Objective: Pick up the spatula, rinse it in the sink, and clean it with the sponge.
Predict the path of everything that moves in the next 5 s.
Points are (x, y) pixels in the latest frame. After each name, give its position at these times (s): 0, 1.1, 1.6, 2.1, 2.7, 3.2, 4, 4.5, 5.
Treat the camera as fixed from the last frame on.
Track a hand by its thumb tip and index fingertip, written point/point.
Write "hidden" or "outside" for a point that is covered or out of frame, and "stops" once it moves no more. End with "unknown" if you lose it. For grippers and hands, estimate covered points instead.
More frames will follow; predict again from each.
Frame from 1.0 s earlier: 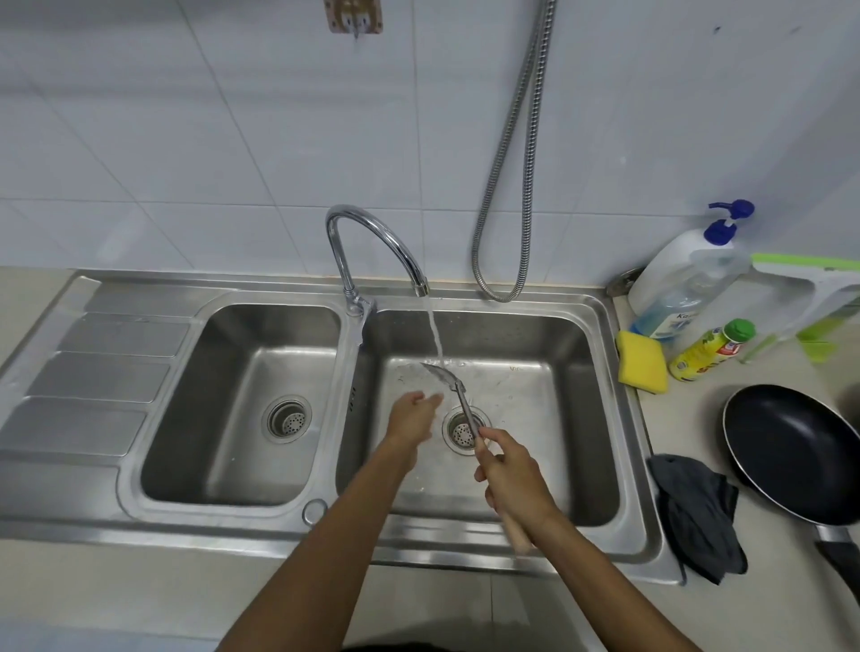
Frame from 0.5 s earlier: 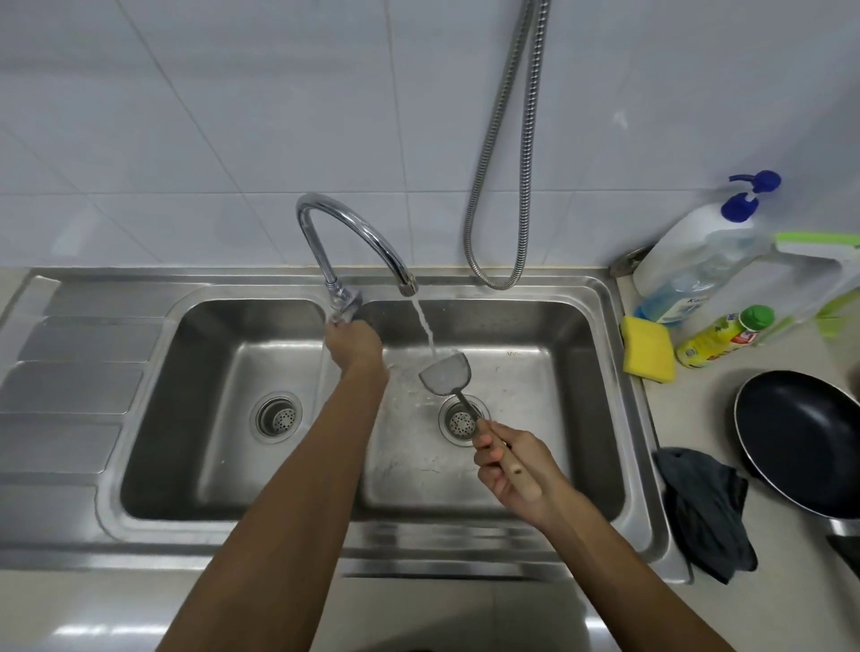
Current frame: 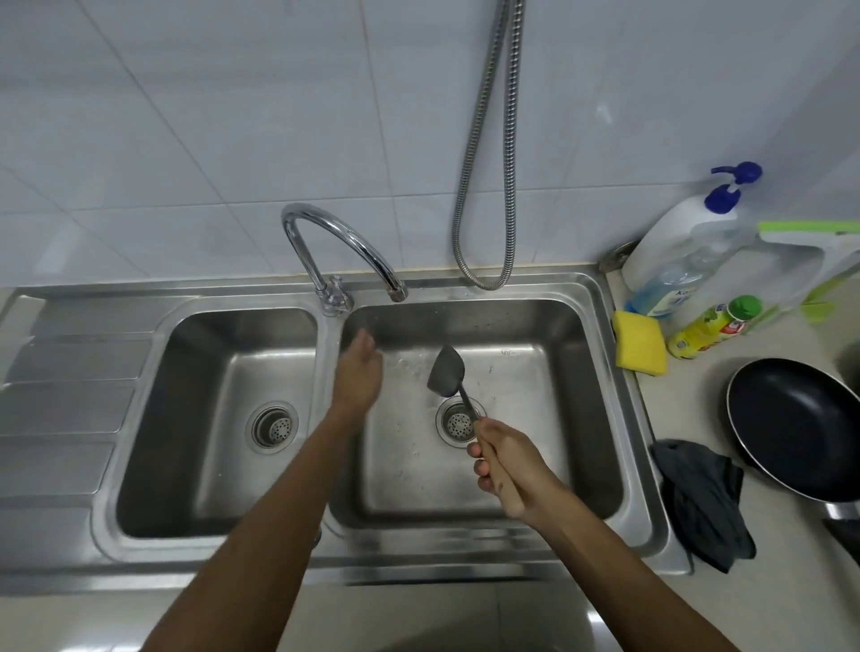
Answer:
metal spatula with wooden handle: (474, 418) (517, 451) (557, 456) (526, 446) (478, 441) (480, 403) (489, 404) (476, 392) (502, 399)
dark grey cloth: (703, 500) (692, 500) (665, 464) (526, 363) (490, 368) (499, 301) (553, 312) (490, 311) (510, 296)
left hand: (377, 352)/(366, 333) (529, 457)/(533, 453) (564, 465)/(568, 469) (529, 448)/(539, 465) (487, 452)/(492, 463) (482, 414)/(473, 416) (485, 420)/(479, 428) (481, 394)/(468, 394) (510, 407)/(494, 399)
right hand: (476, 427)/(466, 429) (696, 477)/(692, 445) (669, 453)/(660, 425) (525, 345)/(517, 321) (484, 347)/(471, 325) (498, 311)/(477, 292) (544, 263)/(533, 272) (491, 308)/(474, 298) (505, 286)/(498, 285)

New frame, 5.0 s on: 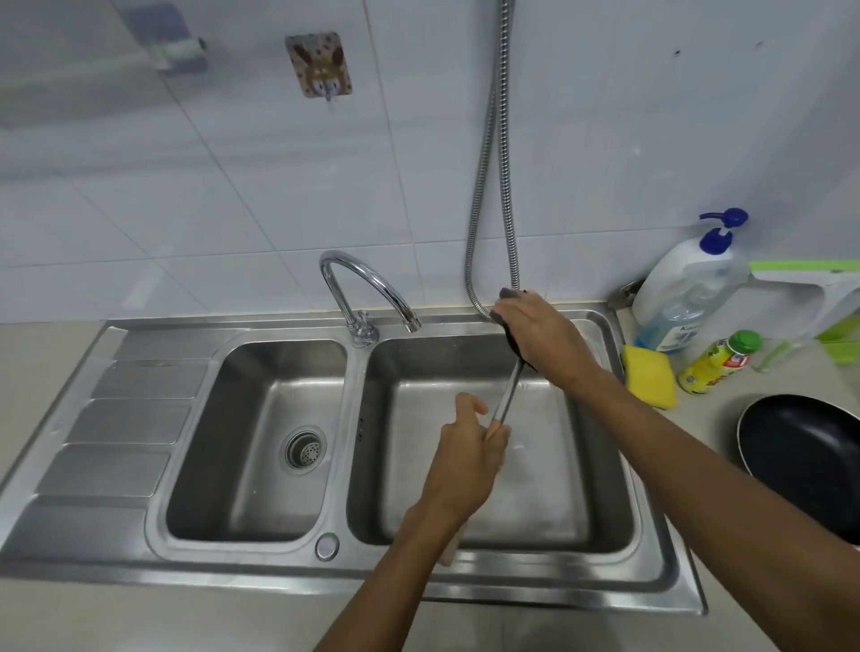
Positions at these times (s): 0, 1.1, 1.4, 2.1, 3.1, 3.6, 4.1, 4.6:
metal spatula with wooden handle: (499, 418) (500, 446) (546, 452) (578, 479) outside outside outside outside
dark grey cloth: (513, 328) (634, 422) (675, 492) (730, 541) (730, 541) hidden hidden hidden
left hand: (506, 426)/(491, 417) (504, 436)/(508, 453) (554, 442)/(558, 459) (584, 477)/(557, 467) outside outside outside outside
right hand: (508, 319)/(502, 318) (661, 416)/(648, 381) (724, 551)/(703, 491) (633, 590)/(614, 518) outside outside outside outside

